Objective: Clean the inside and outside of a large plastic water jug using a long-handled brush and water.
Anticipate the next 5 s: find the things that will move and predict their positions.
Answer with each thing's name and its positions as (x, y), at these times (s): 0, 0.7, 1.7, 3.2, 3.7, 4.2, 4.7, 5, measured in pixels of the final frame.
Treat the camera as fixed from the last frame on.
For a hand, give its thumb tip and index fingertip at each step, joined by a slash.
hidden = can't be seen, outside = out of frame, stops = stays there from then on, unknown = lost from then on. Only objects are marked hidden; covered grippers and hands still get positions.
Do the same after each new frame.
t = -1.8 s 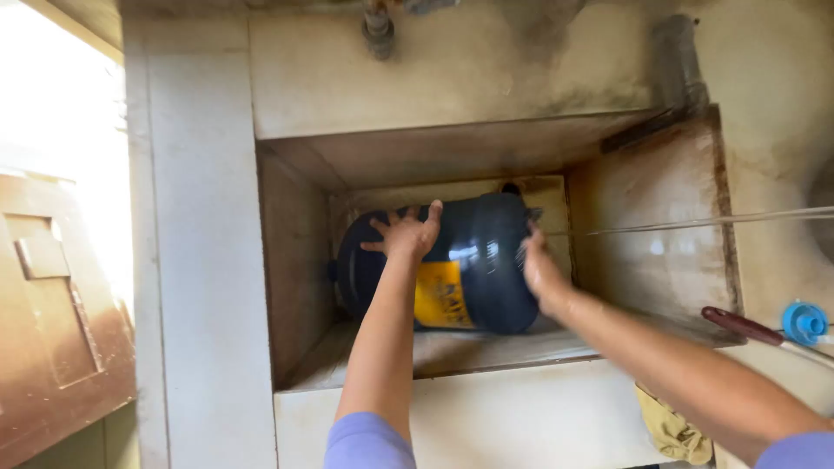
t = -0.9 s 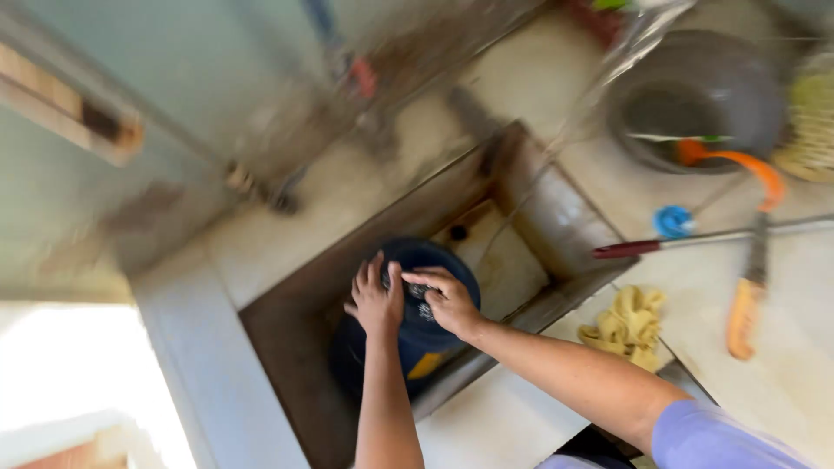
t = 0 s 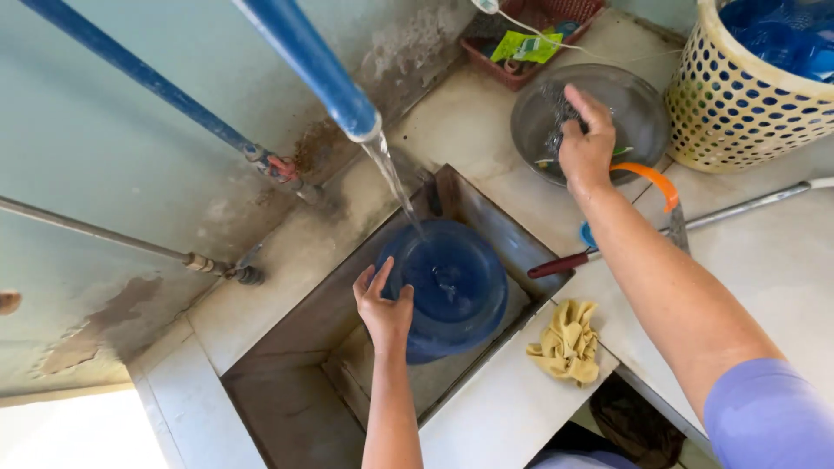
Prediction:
large blue plastic water jug: (440, 289) (439, 265) (448, 267) (436, 287) (442, 271) (448, 286) (458, 279) (454, 276)
steel wool scrubber: (560, 115) (566, 127) (441, 263) (402, 230) (384, 244) (410, 211) (407, 240) (428, 216)
left hand: (406, 286)/(392, 257) (412, 262)/(393, 242) (419, 276)/(375, 258) (417, 291)/(373, 274) (422, 280)/(378, 280) (417, 289)/(387, 275) (432, 288)/(390, 285) (425, 282)/(387, 285)
right hand: (569, 125)/(567, 90) (542, 141)/(530, 126) (431, 293)/(415, 249) (379, 233)/(388, 227) (363, 262)/(375, 251) (380, 229)/(398, 223) (385, 247)/(400, 240) (413, 213)/(411, 196)

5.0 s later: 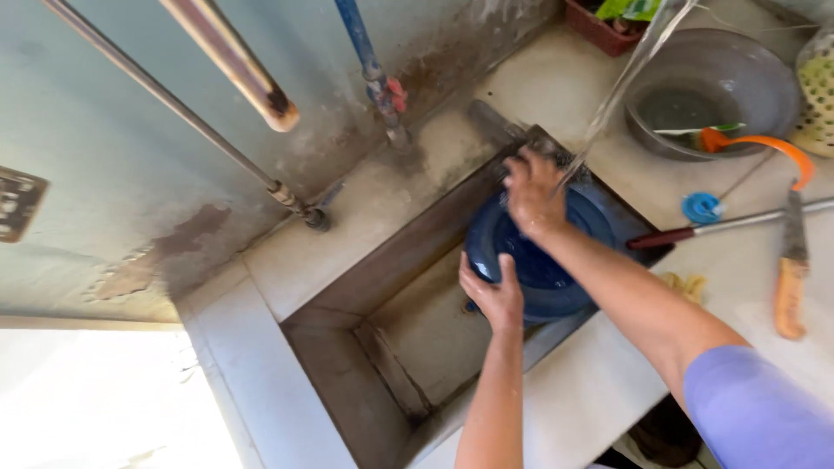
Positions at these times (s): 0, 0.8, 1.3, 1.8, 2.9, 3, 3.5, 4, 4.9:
large blue plastic water jug: (538, 253) (516, 247) (512, 246) (511, 257) (533, 268) (518, 261) (531, 252) (532, 260) (535, 253)
steel wool scrubber: (524, 185) (531, 199) (521, 208) (462, 227) (458, 238) (501, 193) (513, 188) (515, 193) (565, 198)
left hand: (506, 255)/(461, 253) (465, 237)/(443, 226) (480, 243)/(449, 216) (480, 261)/(428, 234) (497, 262)/(465, 246) (487, 259)/(448, 245) (517, 269)/(462, 268) (497, 256)/(454, 242) (500, 251)/(461, 227)
right hand: (508, 180)/(509, 162) (514, 221)/(504, 215) (515, 222)/(506, 213) (457, 252)/(445, 246) (450, 239)/(456, 236) (481, 189)/(482, 191) (487, 181)/(493, 183) (496, 194)/(495, 190) (548, 189)/(555, 182)

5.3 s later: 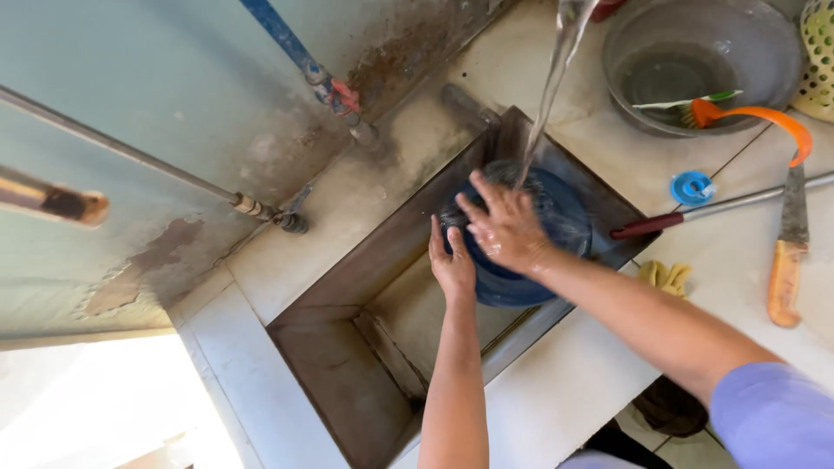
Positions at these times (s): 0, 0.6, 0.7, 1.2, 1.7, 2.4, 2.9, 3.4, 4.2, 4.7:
large blue plastic water jug: (524, 236) (519, 241) (525, 237) (542, 233) (501, 256) (473, 306) (457, 282) (485, 286) stops
steel wool scrubber: (495, 195) (519, 202) (509, 187) (562, 181) (693, 94) stops
long-handled brush with white bristles and maroon grip: (756, 198) (756, 198) (756, 198) (756, 198) (756, 198) (756, 198) (756, 198) (756, 198) outside outside
left hand: (454, 227)/(433, 215) (462, 216)/(449, 204) (462, 211)/(449, 200) (508, 210)/(470, 185) (459, 248)/(431, 222) (432, 263)/(429, 257) (436, 294)/(445, 271) (492, 240)/(484, 227) (605, 226)/(598, 249) (651, 228)/(659, 218)
right hand: (474, 228)/(459, 197) (518, 215)/(496, 192) (491, 210)/(476, 183) (572, 196)/(554, 174) (537, 191)/(538, 180) (522, 251)/(522, 263) (475, 274)/(474, 272) (503, 243)/(493, 249) (668, 245)/(663, 239) (728, 218)/(733, 205)

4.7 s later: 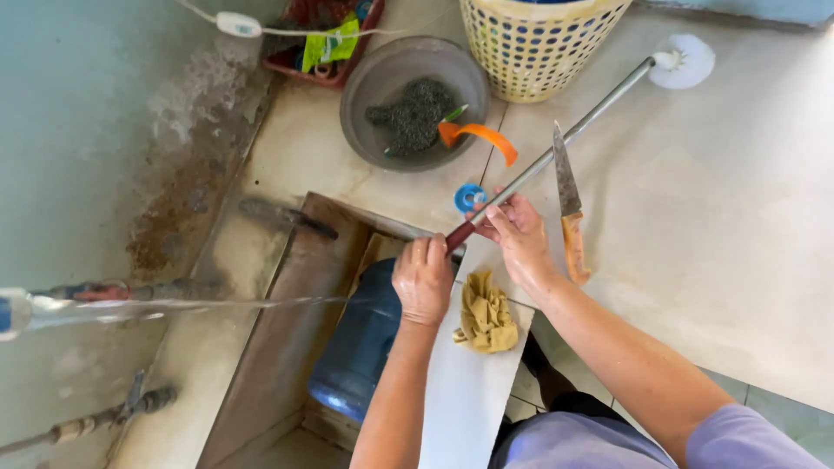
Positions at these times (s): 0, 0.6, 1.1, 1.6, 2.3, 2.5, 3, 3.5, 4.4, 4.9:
large blue plastic water jug: (362, 339) (362, 339) (362, 339) (362, 339) (362, 339) (362, 339) (385, 380) (374, 398) (335, 433) (329, 428)
long-handled brush with white bristles and maroon grip: (569, 135) (379, 297) (452, 256) (477, 338) outside outside outside (269, 372) outside outside
knife with orange handle: (569, 208) (541, 247) (602, 211) stops
left hand: (443, 248)/(441, 239) (406, 289)/(392, 279) (421, 274)/(399, 267) (411, 311)/(387, 306) (417, 385)/(411, 376) (388, 336)/(384, 338) (381, 390)/(350, 377) (430, 310)/(399, 293) (379, 376)/(350, 367) (385, 361)/(355, 351)
right hand: (495, 207)/(496, 193) (447, 257)/(448, 246) (476, 244)/(444, 236) (447, 277)/(433, 267) (431, 265)/(419, 258) (483, 265)/(470, 233) (481, 281)/(475, 250) (507, 282)/(494, 236) (615, 432)/(582, 393) (648, 364)/(608, 343)

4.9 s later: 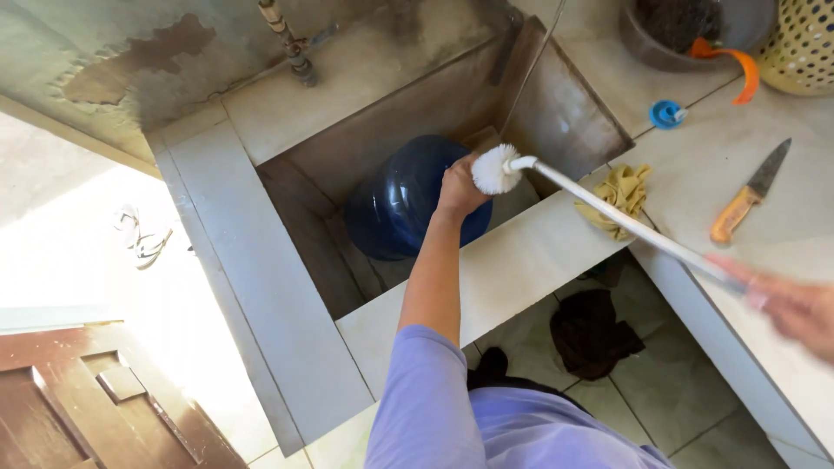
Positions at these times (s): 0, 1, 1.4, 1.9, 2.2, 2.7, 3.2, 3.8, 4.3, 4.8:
large blue plastic water jug: (414, 201) (403, 200) (434, 192) (475, 177) (466, 164) (487, 193) (512, 131) (530, 145) (598, 176) (507, 167)
long-handled brush with white bristles and maroon grip: (652, 236) (490, 178) (639, 193) (579, 236) (556, 244) (558, 278) (524, 224) (546, 235) (574, 316) (523, 263)
left hand: (499, 188)/(485, 161) (498, 182)/(489, 153) (606, 219)/(610, 181) (590, 288)/(627, 258) (573, 308)/(606, 298) (592, 327)/(605, 325) (556, 286)/(527, 266) (612, 281)/(597, 275) (653, 366)/(634, 353) (576, 301)/(573, 316)
right hand: (750, 305)/(722, 278) (513, 180)/(512, 169) (648, 200)/(663, 198) (617, 290)/(639, 280) (607, 349)/(610, 339) (597, 368)/(606, 370) (563, 348)/(572, 344) (591, 366)/(599, 368) (594, 432)/(599, 434) (571, 410)/(583, 424)

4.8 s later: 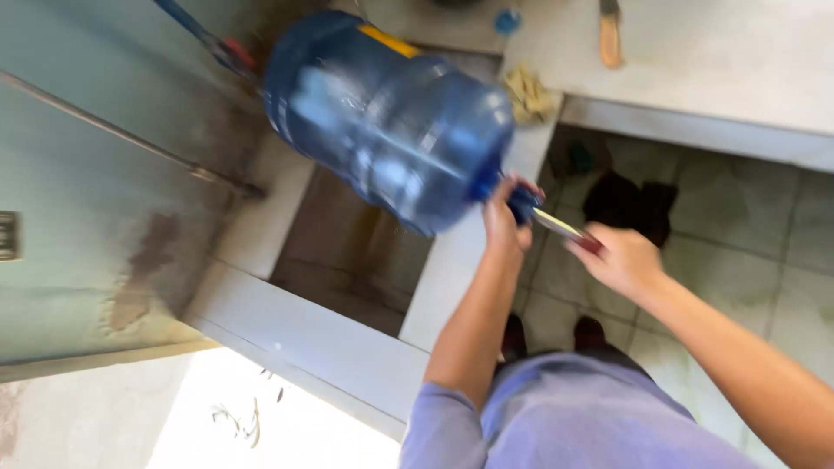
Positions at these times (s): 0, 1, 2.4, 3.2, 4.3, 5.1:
large blue plastic water jug: (386, 122) (400, 125) (444, 112) (439, 139) (442, 152) (438, 146)
long-handled brush with white bristles and maroon grip: (456, 176) (456, 165) (486, 191) (476, 182) (506, 212) (506, 203)
left hand: (508, 170)/(517, 182) (505, 172)/(513, 182) (530, 207)/(531, 216) (536, 230)/(535, 236) (554, 209)/(551, 217) (551, 207)/(547, 210)
right hand: (571, 243)/(589, 246) (554, 243)/(569, 245) (561, 315)/(574, 321) (553, 309)/(565, 311) (579, 294)/(600, 307) (583, 284)/(608, 295)

